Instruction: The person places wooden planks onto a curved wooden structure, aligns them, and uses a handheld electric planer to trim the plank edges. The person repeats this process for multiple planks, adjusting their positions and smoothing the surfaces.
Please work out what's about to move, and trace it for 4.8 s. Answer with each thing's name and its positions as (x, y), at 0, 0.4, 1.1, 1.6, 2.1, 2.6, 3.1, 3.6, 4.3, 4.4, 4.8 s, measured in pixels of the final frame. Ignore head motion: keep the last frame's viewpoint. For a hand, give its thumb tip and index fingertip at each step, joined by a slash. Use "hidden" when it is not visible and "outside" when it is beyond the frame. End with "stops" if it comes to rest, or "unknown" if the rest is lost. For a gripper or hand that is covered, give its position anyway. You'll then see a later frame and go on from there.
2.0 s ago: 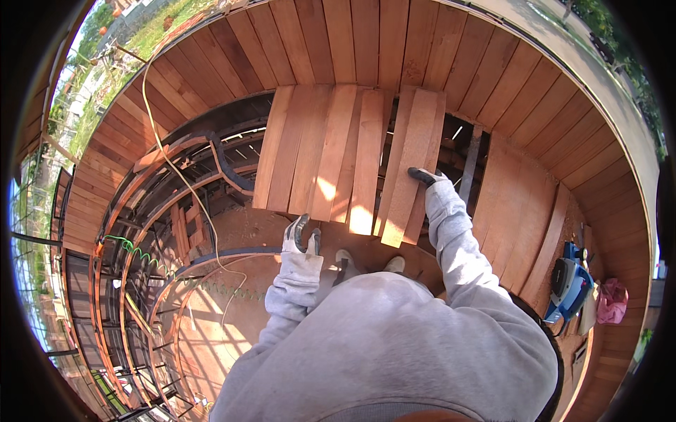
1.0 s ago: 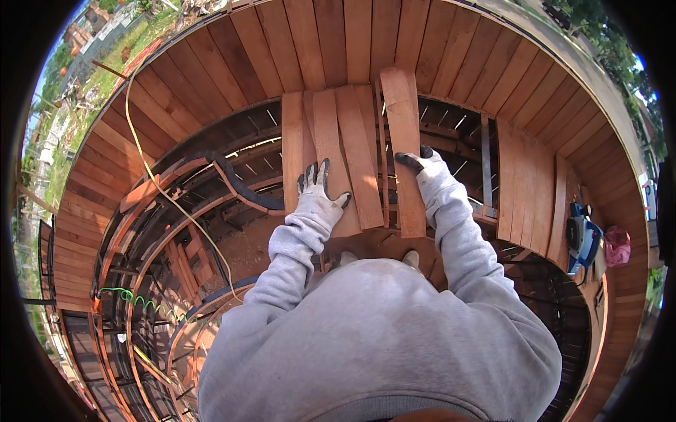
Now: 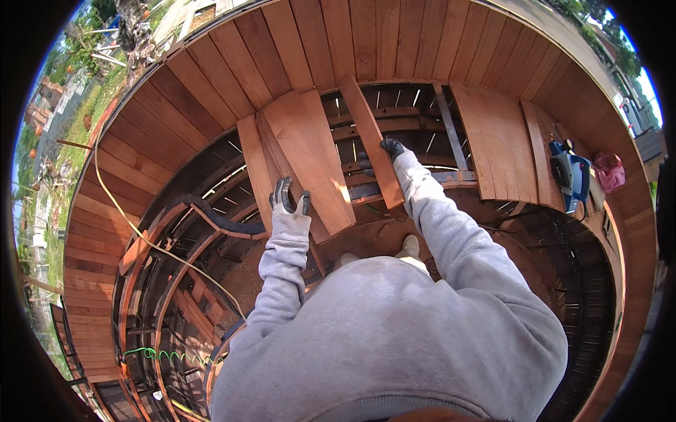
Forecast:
narrow reddish wooden plank: (372, 142) (431, 126) (428, 142) (452, 141) (430, 129) (387, 149) (421, 152) (446, 136) (461, 145) stops
left hand: (306, 197)/(288, 183) (298, 211)/(280, 196) (296, 214)/(285, 202) (295, 213)/(286, 203) (293, 214)/(284, 203) (291, 214)/(279, 202) (412, 172)/(412, 165) (418, 184)/(418, 177) (453, 161)/(456, 148) (458, 157)/(461, 146) (467, 141)/(451, 129)
right hand: (384, 143)/(375, 145) (422, 126)/(427, 121) (425, 141)/(432, 132) (446, 141)/(458, 133) (419, 127)/(426, 121) (395, 159)/(391, 146) (428, 160)/(426, 154) (447, 146)/(444, 135) (473, 162)/(463, 167) (476, 158)/(463, 164) (484, 169)/(467, 169)

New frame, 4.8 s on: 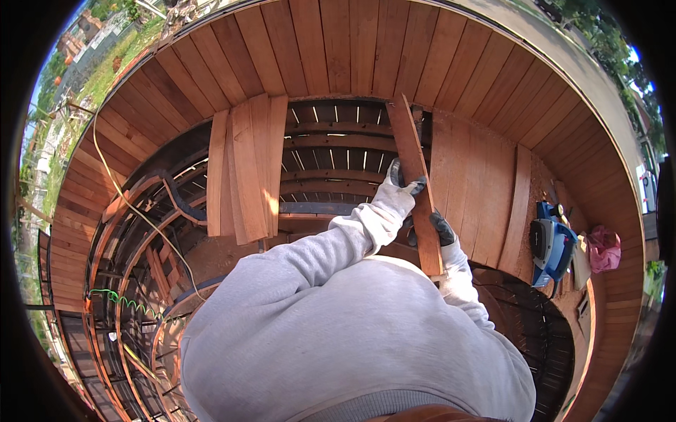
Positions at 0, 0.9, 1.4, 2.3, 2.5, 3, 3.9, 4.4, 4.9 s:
narrow reddish wooden plank: (416, 181) (414, 176) (417, 175) (387, 166) (381, 154) stops
reddish wooden plank with a knot: (248, 172) (248, 172) (248, 172) (248, 172) (248, 172) (257, 160) (411, 175) stops
left hand: (425, 180)/(413, 162) (416, 157)/(401, 153) (420, 160)/(398, 147) (384, 164)/(376, 165) (339, 151)/(318, 134) (257, 162)/(259, 155) (410, 168)/(400, 159) (418, 173)/(398, 153) (420, 170)/(402, 155)
right hand: (436, 216)/(420, 210) (422, 234)/(441, 212) (410, 253)/(417, 221) (391, 253)/(384, 231) (384, 249)/(381, 220) (434, 222)/(443, 201) (449, 220)/(463, 207) stops

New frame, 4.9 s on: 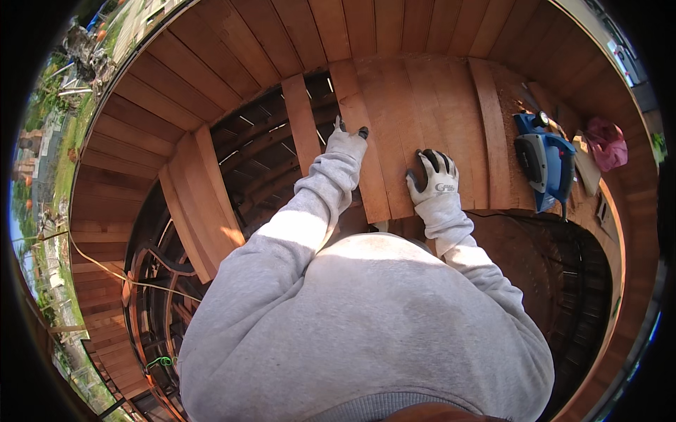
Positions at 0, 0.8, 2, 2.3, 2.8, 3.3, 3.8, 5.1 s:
narrow reddish wooden plank: (303, 129) (301, 155) (281, 157) stops
left hand: (365, 131)/(342, 122) (297, 165)/(292, 165) (340, 152)/(334, 147) (358, 144)/(346, 147) (359, 161)/(351, 162) (362, 161)/(350, 161) (340, 157)/(336, 147) (350, 211)/(354, 200)
right hand: (412, 176)/(421, 153) (428, 171)/(430, 156) (422, 171)/(426, 154) (424, 168)/(431, 151) (424, 106)/(440, 87) (412, 79)/(424, 57) (419, 166)/(422, 142) (408, 169)/(408, 145)

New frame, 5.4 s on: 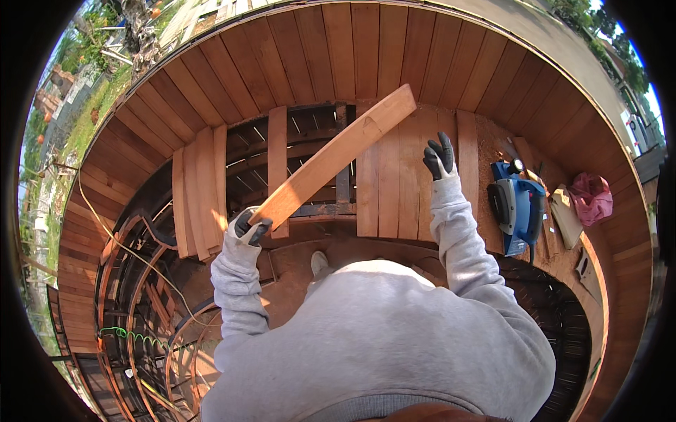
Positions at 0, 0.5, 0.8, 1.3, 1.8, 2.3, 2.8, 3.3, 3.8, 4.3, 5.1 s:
reddish wooden plank with a knot: (336, 156) (337, 157) (359, 139) (370, 119) (361, 86) (354, 67) (366, 69) (391, 88) (402, 111) (404, 139) (422, 173)
blue electric planer: (517, 208) (517, 208) (517, 208) (514, 205) (542, 187) (456, 204) (431, 214) (436, 209) (440, 202) (446, 176) (511, 64)
left hand: (267, 222)/(266, 211) (256, 122)/(265, 123) (360, 144)/(352, 140) (353, 129)/(354, 120) (355, 105)/(348, 93) (339, 68)/(342, 65) (364, 66)/(356, 61) (384, 80)/(373, 80) (387, 113)/(379, 108) (381, 171)/(386, 159) (404, 214)/(390, 193)
right hand: (424, 155)/(433, 137) (430, 206)/(433, 189) (433, 224)/(441, 205) (528, 196)/(533, 185) (569, 208)/(583, 185) (506, 226)/(514, 194) (476, 219)/(473, 196) (477, 214)/(472, 193) (480, 210)/(476, 189) (493, 191)/(485, 170) (565, 63)/(556, 47)

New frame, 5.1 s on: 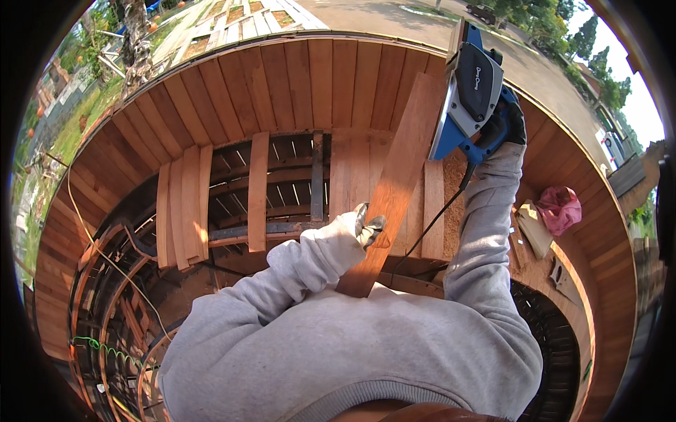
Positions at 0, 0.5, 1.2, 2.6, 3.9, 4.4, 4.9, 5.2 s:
reddish wooden plank with a knot: (393, 190) (313, 183) (291, 114) (324, 191) (331, 193) (324, 193) (324, 191) (307, 181)
blue electric planer: (472, 90) (485, 199) (504, 256) (495, 284) (454, 230) stops
left hand: (376, 226)/(364, 209) (305, 188)/(305, 183) (274, 111)/(271, 107) (318, 163)/(315, 167) (321, 199)/(316, 186) (306, 195)/(302, 203) (320, 210)/(306, 210) (298, 187)/(293, 176)
right hand: (520, 83)/(515, 70) (506, 181)/(513, 163) (527, 250)/(538, 237) (517, 274)/(528, 262) (469, 212)/(476, 196) (472, 214)/(480, 198) stops

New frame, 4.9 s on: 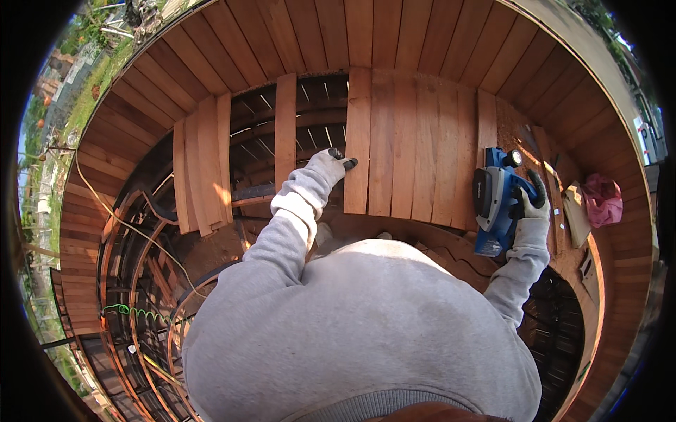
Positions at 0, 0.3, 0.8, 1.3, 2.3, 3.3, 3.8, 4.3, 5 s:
reddish wooden plank with a knot: (358, 140) (339, 132) (288, 73) (283, 68) (360, 34) (388, 83) (415, 132) (430, 143) (278, 88)
blue electric planer: (499, 202) (497, 202) (496, 201) (497, 200) (435, 190) (441, 180) (475, 139) (553, 52) (539, 208)
left hand: (353, 163)/(338, 161) (329, 140)/(322, 126) (280, 65)/(265, 70) (250, 57)/(256, 61) outside (383, 46)/(371, 43) (392, 103)/(395, 96) (407, 126)/(405, 115) (270, 59)/(246, 46)
right hand: (519, 188)/(530, 171) (518, 187)/(530, 171) (515, 187)/(528, 171) (513, 187)/(523, 173) (483, 188)/(473, 164) (488, 179)/(478, 156) (521, 151)/(510, 126) (611, 96)/(601, 69) (564, 201)/(569, 182)

